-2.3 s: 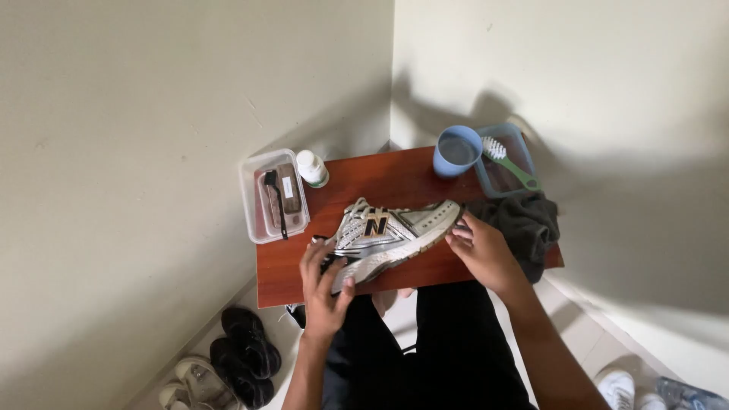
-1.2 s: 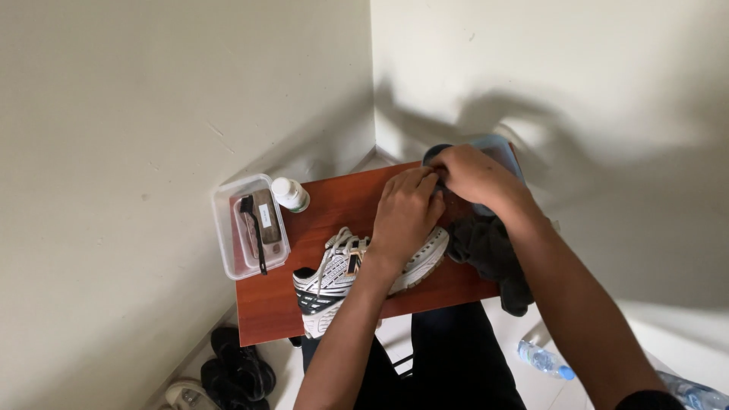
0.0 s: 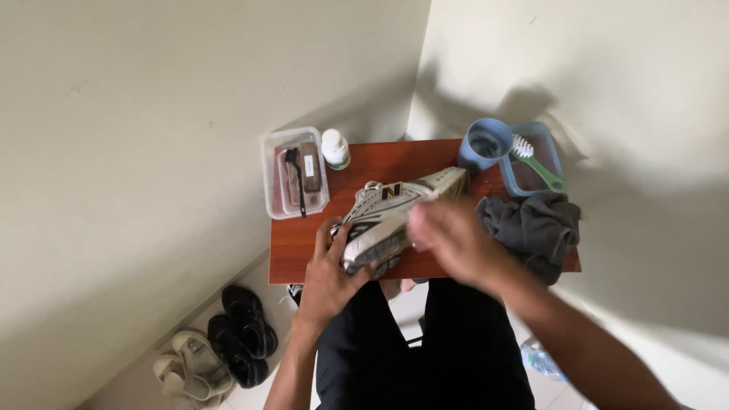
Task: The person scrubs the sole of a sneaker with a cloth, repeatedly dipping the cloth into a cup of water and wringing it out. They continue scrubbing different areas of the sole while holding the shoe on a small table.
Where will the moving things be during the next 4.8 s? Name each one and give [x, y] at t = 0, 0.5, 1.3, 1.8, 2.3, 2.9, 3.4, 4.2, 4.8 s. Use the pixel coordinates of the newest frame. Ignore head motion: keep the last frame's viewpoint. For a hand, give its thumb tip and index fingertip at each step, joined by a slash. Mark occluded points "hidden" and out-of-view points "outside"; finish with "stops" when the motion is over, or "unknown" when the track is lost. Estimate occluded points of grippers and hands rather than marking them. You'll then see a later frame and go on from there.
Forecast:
white and black sneaker: [396, 216] [402, 214] [402, 206] [403, 201] [405, 193] [379, 195] stops
left hand: [377, 264]/[355, 222] [387, 286]/[335, 209] [394, 260]/[356, 217] [403, 249]/[373, 210] [413, 242]/[387, 217] [392, 250]/[350, 220] [431, 276]/[402, 252] [472, 157]/[468, 137] [391, 249]/[316, 221]
right hand: [413, 217]/[416, 245] [370, 266]/[382, 203] [389, 268]/[380, 234] [401, 230]/[400, 212] [412, 222]/[405, 205] [387, 215]/[381, 196] [434, 210]/[429, 188] [483, 156]/[478, 153] [390, 207]/[354, 230]

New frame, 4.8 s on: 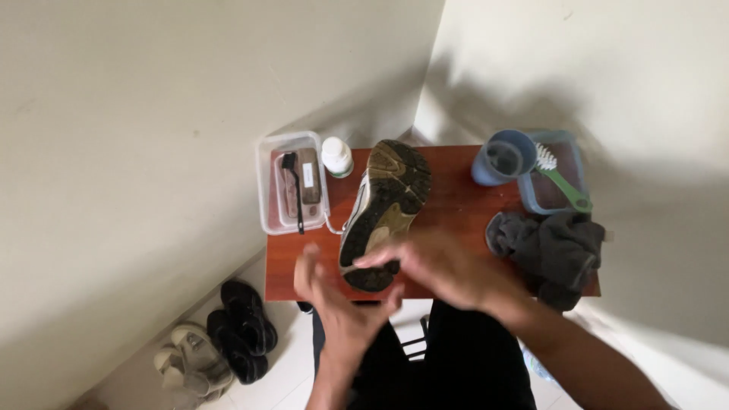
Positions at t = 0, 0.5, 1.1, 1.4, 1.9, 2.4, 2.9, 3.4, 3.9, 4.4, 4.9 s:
white and black sneaker: [385, 212] [393, 209] [396, 215] [400, 207] [395, 211] [395, 211] [395, 209] [395, 211] [391, 218] [395, 223] [396, 222]
left hand: [402, 288]/[317, 263] [393, 271]/[359, 234] [406, 281]/[361, 239] [427, 269]/[400, 240] [496, 233]/[488, 199] [502, 233]/[499, 209] [403, 271]/[360, 241] [400, 275]/[352, 243] [399, 281]/[353, 250] [395, 285]/[351, 247] [483, 267]/[481, 214]
right hand: [403, 255]/[361, 266] [390, 349]/[372, 301] [404, 300]/[392, 256] [425, 260]/[412, 236] [518, 149]/[508, 148] [509, 153]/[522, 156] [403, 270]/[384, 224] [407, 248]/[401, 229] [394, 232]/[394, 175] [418, 230]/[409, 194] [507, 168]/[497, 159]

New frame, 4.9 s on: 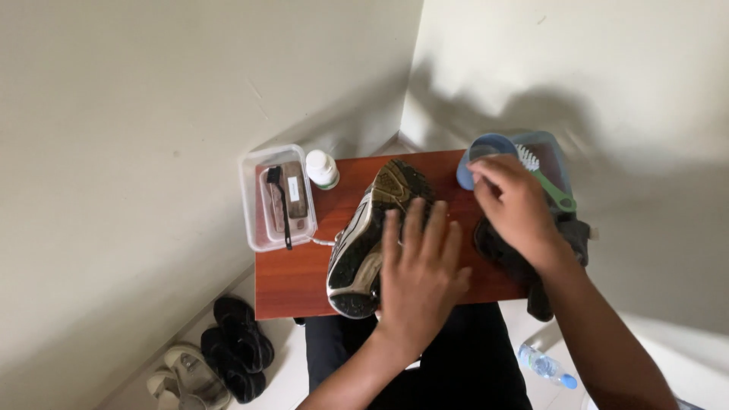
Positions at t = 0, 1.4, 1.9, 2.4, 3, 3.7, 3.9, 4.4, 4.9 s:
left hand: [463, 275]/[456, 224] [368, 301]/[345, 254] [361, 303]/[340, 264] [364, 302]/[340, 266] [373, 296]/[351, 260] [394, 325]/[336, 289] [340, 325]/[302, 284] [267, 255]/[256, 246] [261, 249]/[257, 242]
right hand: [480, 176]/[470, 168] [388, 266]/[377, 229] [347, 233]/[352, 177] [380, 189]/[401, 157] [378, 275]/[377, 225] [414, 273]/[411, 236] [388, 260]/[377, 231] [283, 199]/[281, 201] [297, 185]/[290, 191]

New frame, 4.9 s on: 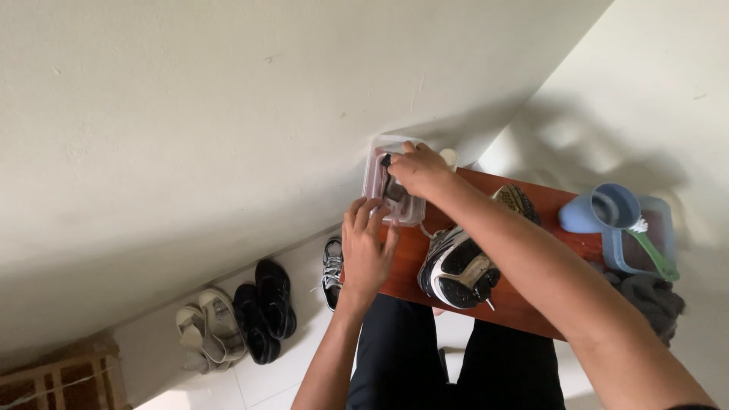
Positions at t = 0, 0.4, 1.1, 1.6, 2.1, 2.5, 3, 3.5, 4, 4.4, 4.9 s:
brown wooden shoe brush: [398, 186] [392, 187] [448, 175] [621, 192] [699, 233] [631, 226] [625, 226] [623, 227] [685, 235] [724, 253] [550, 256]
left hand: [395, 219]/[389, 213] [394, 216]/[388, 210] [433, 222]/[425, 199] [609, 247]/[596, 219] [683, 282]/[679, 262] [640, 279]/[650, 265] [636, 281]/[642, 266] [643, 283]/[647, 267] [645, 291]/[645, 275] [672, 306]/[672, 270] [526, 327]/[499, 275]
right hand: [416, 177]/[407, 180] [389, 181]/[392, 183] [462, 193]/[460, 171] [641, 213]/[641, 193] [714, 241]/outside [636, 242]/[650, 225] [626, 243]/[639, 235] [621, 239]/[640, 234] [693, 245]/[690, 228] outside [579, 281]/[552, 245]

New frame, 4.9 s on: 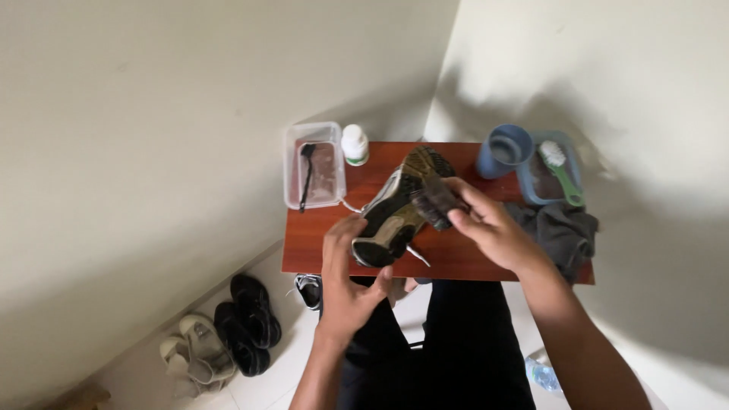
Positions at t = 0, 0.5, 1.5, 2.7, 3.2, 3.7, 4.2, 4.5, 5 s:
white and black sneaker: [401, 206] [411, 206] [418, 207] [419, 210] [416, 207] [414, 210] [419, 225] [428, 235] [426, 228]
brown wooden shoe brush: [439, 203] [368, 228] [361, 241] [379, 247] [355, 238] [426, 234] [460, 220] [464, 206] [475, 210]
left hand: [390, 266]/[367, 226] [398, 259]/[359, 220] [397, 268]/[360, 228] [396, 266]/[366, 225] [399, 268]/[369, 223] [399, 263]/[364, 217] [426, 288]/[379, 245] [455, 303]/[423, 250] [464, 303]/[408, 240]
right hand: [449, 217]/[429, 191] [379, 243]/[364, 216] [368, 254]/[354, 233] [395, 259]/[380, 243] [361, 246]/[343, 228] [432, 251]/[425, 218] [463, 210]/[466, 194] [471, 198]/[461, 184] [487, 203]/[482, 196]

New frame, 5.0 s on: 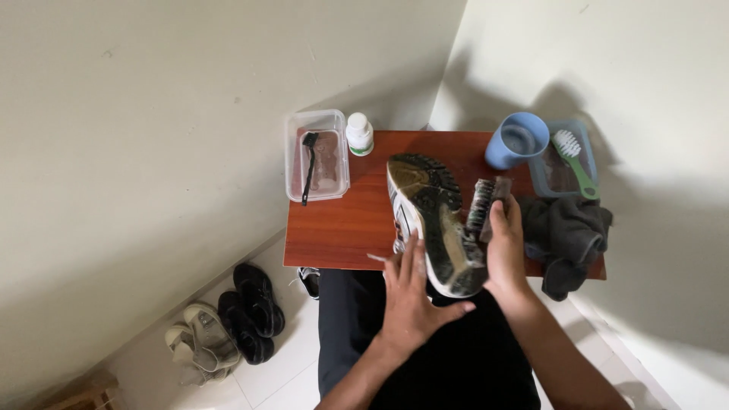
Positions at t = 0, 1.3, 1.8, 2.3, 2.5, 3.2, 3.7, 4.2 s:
white and black sneaker: [434, 224] [407, 193] [416, 192] [417, 192] [415, 198] [410, 198] stops
brown wooden shoe brush: [487, 208] [403, 238] [385, 242] [371, 242] [415, 237] [435, 255] [422, 216] [411, 233]
left hand: [475, 306]/[418, 241] [419, 259]/[379, 216] [419, 260]/[380, 213] [423, 259]/[381, 212] [422, 262]/[382, 213] [423, 254]/[382, 213] stops
right hand: [500, 202]/[494, 193] [410, 255]/[403, 222] [393, 248]/[374, 230] [378, 247]/[365, 233] [423, 249]/[407, 223] [438, 272]/[438, 236] [443, 223]/[422, 201] [403, 268]/[393, 231]

